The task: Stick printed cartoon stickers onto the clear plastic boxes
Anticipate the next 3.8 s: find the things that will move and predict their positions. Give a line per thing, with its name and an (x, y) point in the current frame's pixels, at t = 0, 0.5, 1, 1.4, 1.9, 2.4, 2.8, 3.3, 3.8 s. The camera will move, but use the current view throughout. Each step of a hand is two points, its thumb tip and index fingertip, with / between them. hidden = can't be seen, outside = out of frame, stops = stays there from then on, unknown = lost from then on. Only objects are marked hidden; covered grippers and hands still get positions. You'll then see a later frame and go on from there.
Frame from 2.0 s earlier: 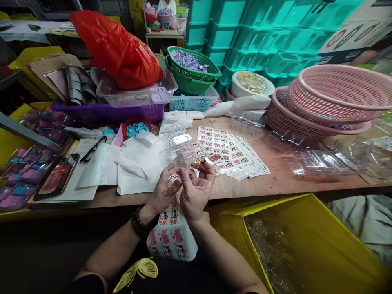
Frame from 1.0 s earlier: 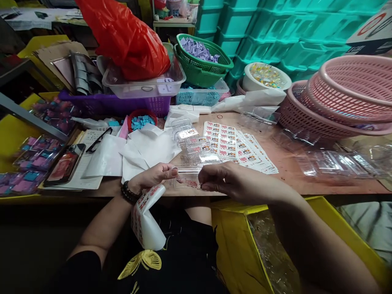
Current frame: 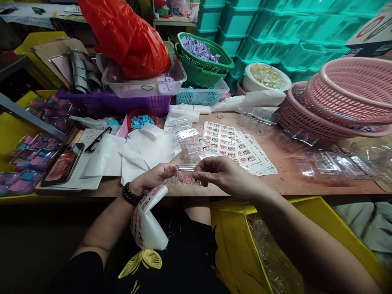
cartoon sticker sheet: (148, 219) (149, 217) (148, 218) (148, 218) (144, 222) (152, 213) (162, 221) hidden hidden
clear plastic box: (186, 176) (184, 173) (183, 173) (183, 173) (187, 180) (231, 194) hidden hidden hidden
clear plastic box: (207, 155) (207, 155) (207, 155) (207, 155) (207, 155) (207, 155) (220, 173) (217, 171) (224, 169)
left hand: (179, 166)/(183, 179) (177, 165)/(184, 179) (176, 165)/(188, 175) (176, 165)/(189, 173) (174, 171)/(189, 180) (172, 155)/(175, 165) (199, 171)/(197, 162) unknown
right hand: (187, 176)/(198, 179) (184, 173)/(195, 177) (183, 171)/(195, 175) (181, 172)/(193, 176) (188, 186)/(190, 168) (235, 198)/(234, 183) (217, 173)/(224, 167) (215, 170)/(214, 167) (218, 178)/(223, 162)

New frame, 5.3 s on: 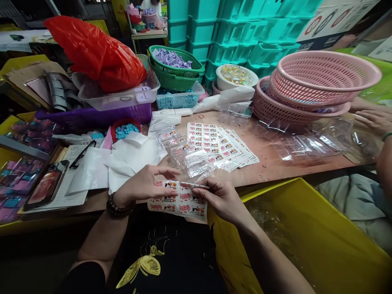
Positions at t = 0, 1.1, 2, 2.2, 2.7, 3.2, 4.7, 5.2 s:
cartoon sticker sheet: (179, 201) (181, 201) (184, 196) (183, 196) (183, 196) (182, 195) (191, 202) (197, 204)
clear plastic box: (199, 167) (199, 167) (199, 167) (199, 167) (203, 171) (204, 170) (257, 225) hidden
left hand: (175, 190)/(178, 174) (177, 178)/(185, 174) (185, 172)/(190, 164) (185, 171)/(190, 162) (189, 174)/(194, 160) (187, 175)/(191, 160) (193, 187)/(194, 170) (197, 199)/(192, 180)
right hand: (192, 187)/(195, 194) (200, 153)/(204, 157) (197, 154)/(201, 156) (197, 154)/(201, 156) (195, 155)/(201, 158) (216, 165)/(226, 180) (261, 221)/(258, 224) (311, 276)/(305, 273)

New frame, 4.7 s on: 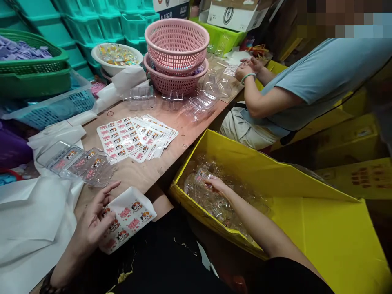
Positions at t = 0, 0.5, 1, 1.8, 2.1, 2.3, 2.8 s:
cartoon sticker sheet: (126, 219) (136, 212) (149, 205) (128, 219) (128, 230) (119, 223) (115, 228)
left hand: (117, 203)/(117, 182) (128, 212)/(124, 191) (142, 201)/(139, 182) (113, 216)/(121, 200) (107, 208)/(120, 208) (104, 212)/(123, 203) (87, 232)/(88, 233)
right hand: (201, 175)/(201, 178) (236, 187)/(234, 187) (223, 177)/(224, 174) (118, 210)/(124, 208) (115, 204)/(121, 204) (122, 198)/(113, 204) (47, 159)/(62, 117)

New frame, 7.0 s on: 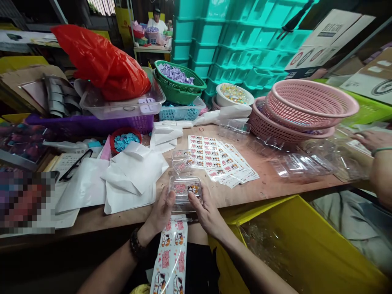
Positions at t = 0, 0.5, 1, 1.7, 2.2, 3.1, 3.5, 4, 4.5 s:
cartoon sticker sheet: hidden (150, 238) (161, 212) (175, 206) (174, 214) (173, 233) (173, 256) (155, 240) (152, 254)
clear plastic box: (185, 194) (170, 191) stops
right hand: (192, 190)/(190, 180) (172, 177)/(175, 187) (171, 209)/(173, 190) (181, 203)/(187, 200) (202, 213)/(189, 215) (186, 214)/(187, 214) (214, 211)/(212, 211) (170, 188)/(177, 190) (168, 187)/(175, 190)

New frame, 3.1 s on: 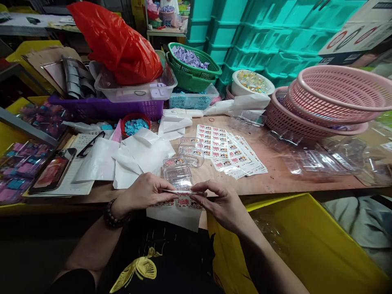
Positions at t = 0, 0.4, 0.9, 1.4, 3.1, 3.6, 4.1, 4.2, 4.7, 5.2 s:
cartoon sticker sheet: (176, 208) (175, 228) (159, 214) (156, 224) (179, 226) (188, 224) (166, 208) (168, 204) (180, 192) (189, 188)
clear plastic box: (178, 174) (178, 174) (178, 174) (178, 174) (189, 179) hidden hidden hidden hidden hidden
clear plastic box: (191, 150) (191, 150) (191, 150) (191, 150) (191, 150) (191, 150) (191, 150) (191, 150) (195, 150) (210, 164)
left hand: (177, 196)/(179, 199) (170, 210)/(172, 205) (147, 198)/(153, 201) (158, 188)/(162, 191) (178, 199)/(166, 166) (189, 195)/(188, 183) (178, 180)/(170, 163) (181, 178)/(168, 155) (195, 161)/(183, 146) (198, 159)/(187, 148)
right hand: (190, 193)/(190, 193) (217, 191)/(215, 191) (176, 171)/(182, 174) (174, 169)/(181, 174) (204, 170)/(197, 168) unknown

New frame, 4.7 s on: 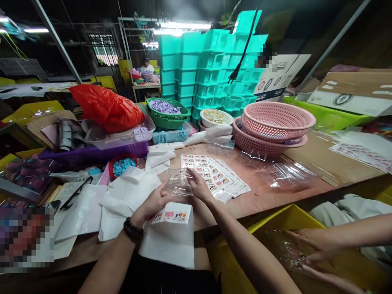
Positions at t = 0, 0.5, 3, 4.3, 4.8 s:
cartoon sticker sheet: (169, 231) (180, 224) (174, 216) (170, 229) (180, 240)
clear plastic box: (179, 181) (196, 194) hidden hidden hidden
clear plastic box: (220, 145) hidden hidden (181, 189) (181, 189)
left hand: (178, 194)/(169, 179) (183, 191)/(173, 180) (168, 195)/(172, 198) (164, 221)/(164, 206) (173, 219)/(174, 220)
right hand: (187, 180)/(185, 169) (209, 190)/(209, 188) unknown

